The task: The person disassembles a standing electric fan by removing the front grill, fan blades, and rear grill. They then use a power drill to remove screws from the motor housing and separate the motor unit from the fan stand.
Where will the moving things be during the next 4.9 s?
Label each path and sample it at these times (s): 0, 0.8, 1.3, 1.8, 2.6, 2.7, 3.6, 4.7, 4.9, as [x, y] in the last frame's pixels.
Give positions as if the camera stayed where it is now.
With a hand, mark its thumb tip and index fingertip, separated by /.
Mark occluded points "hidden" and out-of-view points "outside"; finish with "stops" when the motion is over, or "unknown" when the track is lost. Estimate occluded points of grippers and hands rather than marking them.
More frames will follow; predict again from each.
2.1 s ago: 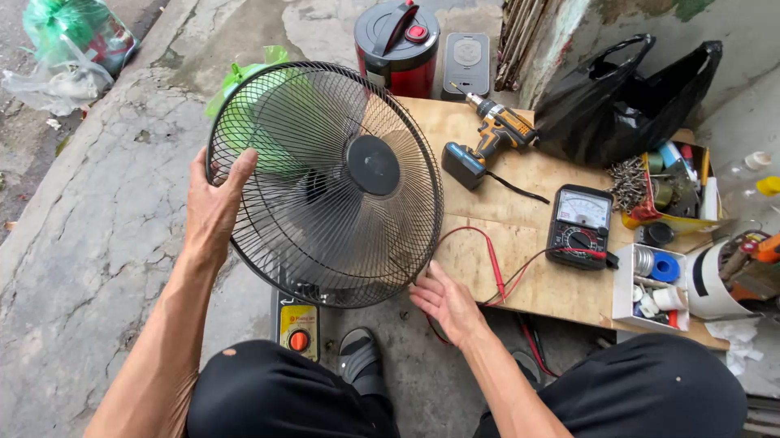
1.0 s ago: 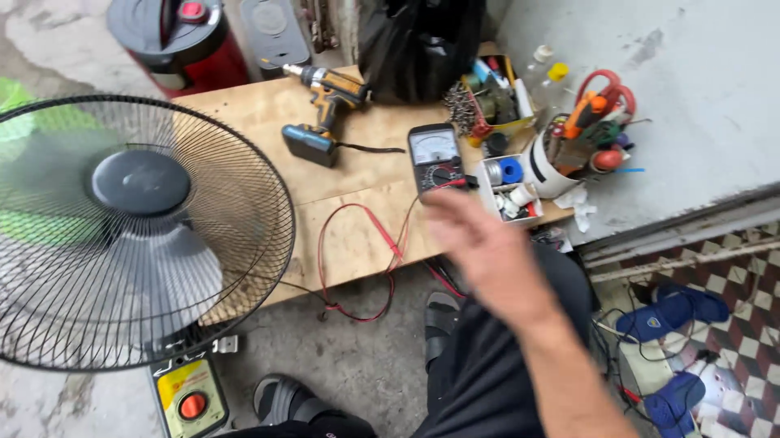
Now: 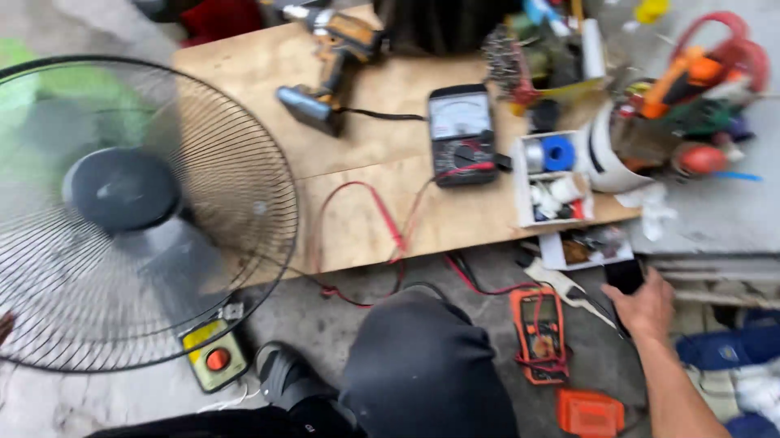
black wire front fan grill: [116, 209] [108, 221] [136, 199] [157, 182] [116, 219] [119, 216] [84, 239] [93, 240] [92, 247]
fan body with motor and rear grill: [146, 237] [129, 267] [145, 255] [156, 246] [90, 261] [94, 258] [104, 267] [83, 274] [82, 281]
translucent three-blade fan propeller: [132, 219] [128, 231] [148, 206] [163, 187] [123, 217] [126, 214] [104, 237] [101, 241] [97, 245]
smartphone with blue screen: [625, 285] [616, 308] stops
right hand: [603, 290]/[645, 273] [496, 264]/[521, 232] [42, 339]/[20, 215] [87, 332]/[66, 245] [293, 286]/[289, 291] [298, 281]/[290, 292] [255, 296]/[235, 315] [267, 272]/[273, 277] [264, 283]/[267, 284]

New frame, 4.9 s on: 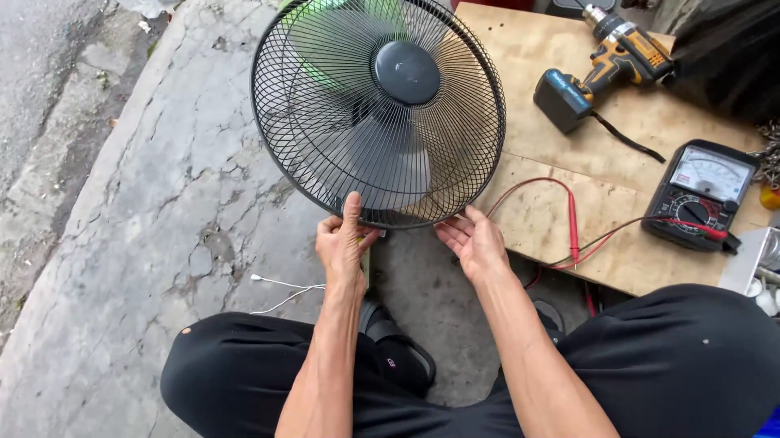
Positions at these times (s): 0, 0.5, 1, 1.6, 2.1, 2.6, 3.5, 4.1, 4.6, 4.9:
black wire front fan grill: [386, 102] [384, 96] [394, 89] [382, 81] [381, 82] [381, 86] [369, 93] stops
fan body with motor and rear grill: [363, 124] [355, 120] [360, 115] [368, 109] [363, 106] [362, 109] [351, 124] [358, 116] stops
translucent three-blade fan propeller: [390, 103] [387, 101] [397, 88] [390, 86] [387, 86] [387, 90] [374, 98] [378, 93] stops
left hand: [354, 195]/[346, 217] [353, 200]/[347, 217] [370, 199]/[366, 211] [370, 177]/[366, 193] [393, 179]/[381, 202] [394, 180]/[381, 204] [237, 123]/[253, 147] [276, 83]/[265, 121] [256, 83]/[264, 124] [257, 81]/[266, 120]
right hand: [467, 204]/[458, 209] [455, 168]/[460, 156] [483, 176]/[483, 186] [482, 168]/[470, 181] [439, 158]/[440, 188] [430, 169]/[432, 194] [484, 131]/[478, 152] [481, 112]/[482, 146] stops

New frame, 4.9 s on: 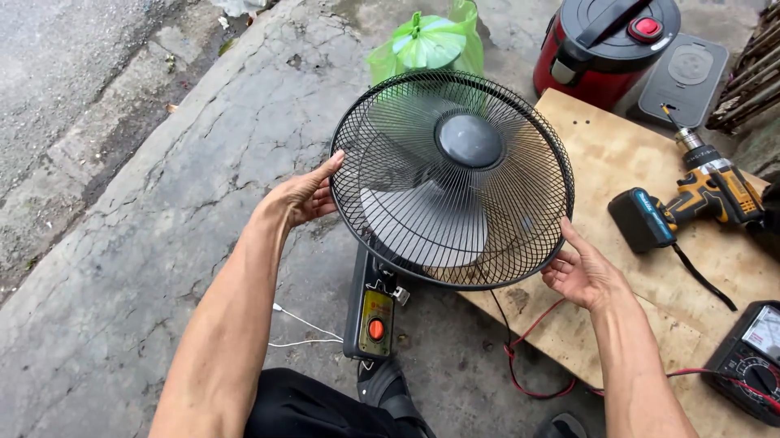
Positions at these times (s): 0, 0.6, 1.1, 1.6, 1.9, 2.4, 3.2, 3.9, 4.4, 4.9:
black wire front fan grill: [457, 172] [454, 175] [452, 167] [452, 152] [434, 127] [103, 160] [313, 287] stops
fan body with motor and rear grill: [433, 195] [431, 198] [434, 194] [434, 194] [434, 194] [434, 194] [434, 194] [429, 178] [552, 161] [623, 219]
translucent three-blade fan propeller: [457, 170] [454, 178] [450, 171] [450, 171] [450, 171] [450, 171] [450, 171] [454, 171] [618, 181] [690, 257]
black round blade nut: hidden hidden hidden hidden [451, 167] [451, 167] [451, 167] [463, 168] [631, 184] [700, 267]
left hand: [349, 146]/[341, 178] [369, 206]/[356, 238] [360, 194]/[352, 230] [354, 184]/[346, 214] [298, 154]/[310, 160] outside [333, 288]/[308, 257] [330, 145]/[337, 139] [480, 66]/[490, 42] [655, 149]/[675, 134]
right hand: [561, 218]/[551, 249] [563, 220]/[550, 248] [564, 214]/[553, 242] [567, 202]/[560, 208] [563, 171]/[554, 176] [555, 194]/[540, 176] [505, 236]/[513, 220] [526, 259]/[528, 243] [596, 299]/[611, 270] [618, 351]/[630, 346]

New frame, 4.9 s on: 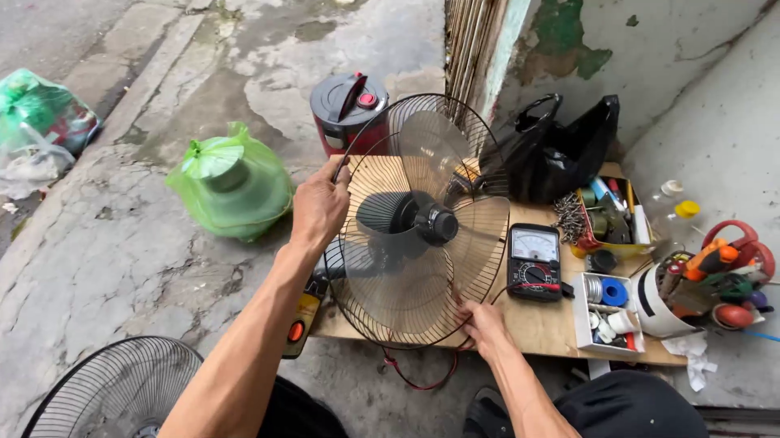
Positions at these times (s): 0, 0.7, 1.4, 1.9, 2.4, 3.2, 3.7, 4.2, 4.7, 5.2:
black round blade nut: [445, 226] [449, 219] [450, 224] [450, 225] [445, 226] [450, 227] [450, 227] [451, 231] [519, 299] [524, 313]
left hand: [349, 170]/[357, 158] [366, 167]/[370, 134] [439, 258]/[417, 221] [440, 255]/[419, 219] [430, 263]/[419, 226] [430, 263]/[422, 225] [431, 263]/[422, 227] [436, 265]/[422, 227] [454, 236]/[423, 229] [459, 227]/[428, 218]
right hand: [458, 312]/[469, 304] [444, 234]/[447, 206] [440, 236]/[450, 215] [441, 228]/[457, 219] [446, 220]/[455, 214] [469, 243]/[470, 216] [474, 248]/[473, 210] [444, 245]/[453, 218] [514, 302]/[522, 290] [474, 232]/[467, 210]

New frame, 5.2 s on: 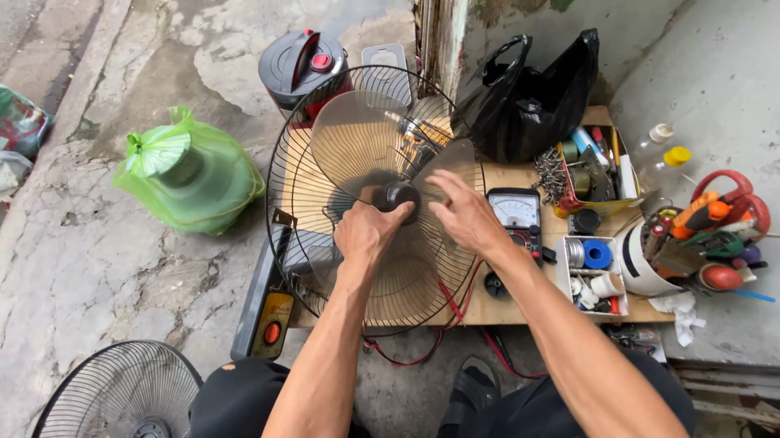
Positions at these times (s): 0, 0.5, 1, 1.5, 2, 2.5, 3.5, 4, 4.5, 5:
translucent three-blade fan propeller: [400, 201] [399, 202] [407, 196] [408, 184] [391, 185] [397, 201] outside [135, 371] stops
black round blade nut: [496, 285] [496, 285] [496, 285] [496, 285] [495, 287] [375, 229] outside hidden hidden hidden
left hand: [413, 205]/[383, 196] [414, 199]/[389, 200] [426, 197]/[400, 194] [417, 193]/[391, 176] [340, 200]/[353, 198] [316, 233]/[348, 219] outside [118, 305]/[102, 258] [294, 178]/[281, 152] [284, 172]/[287, 151]
right hand: [432, 207]/[424, 182] [422, 203]/[401, 183] [433, 195]/[414, 179] [514, 252]/[511, 248] [480, 290]/[501, 259] [379, 253]/[381, 188] [362, 274]/[367, 252] [389, 198]/[408, 186] [373, 205]/[396, 201] [376, 205]/[398, 194]

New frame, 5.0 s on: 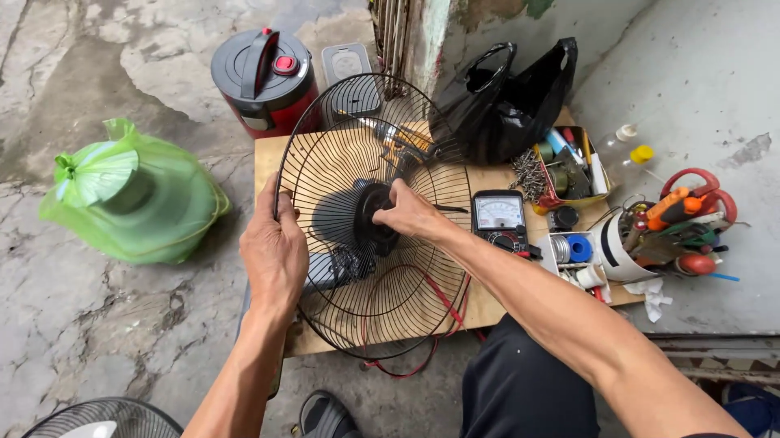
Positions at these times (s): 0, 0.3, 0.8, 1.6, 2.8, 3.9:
small black and silver motor part: [563, 218] [563, 218] [563, 218] [563, 218] [577, 217] [569, 293]
left hand: [282, 196]/[281, 172] [284, 196]/[272, 164] [372, 222]/[374, 204] [379, 231]/[381, 203] [543, 211]/[534, 230] [578, 320]/[563, 271]
right hand: [373, 220]/[392, 205] [375, 221]/[391, 205] [382, 228]/[392, 200] [386, 232]/[393, 200] [578, 236]/[595, 202] [596, 286]/[574, 275]

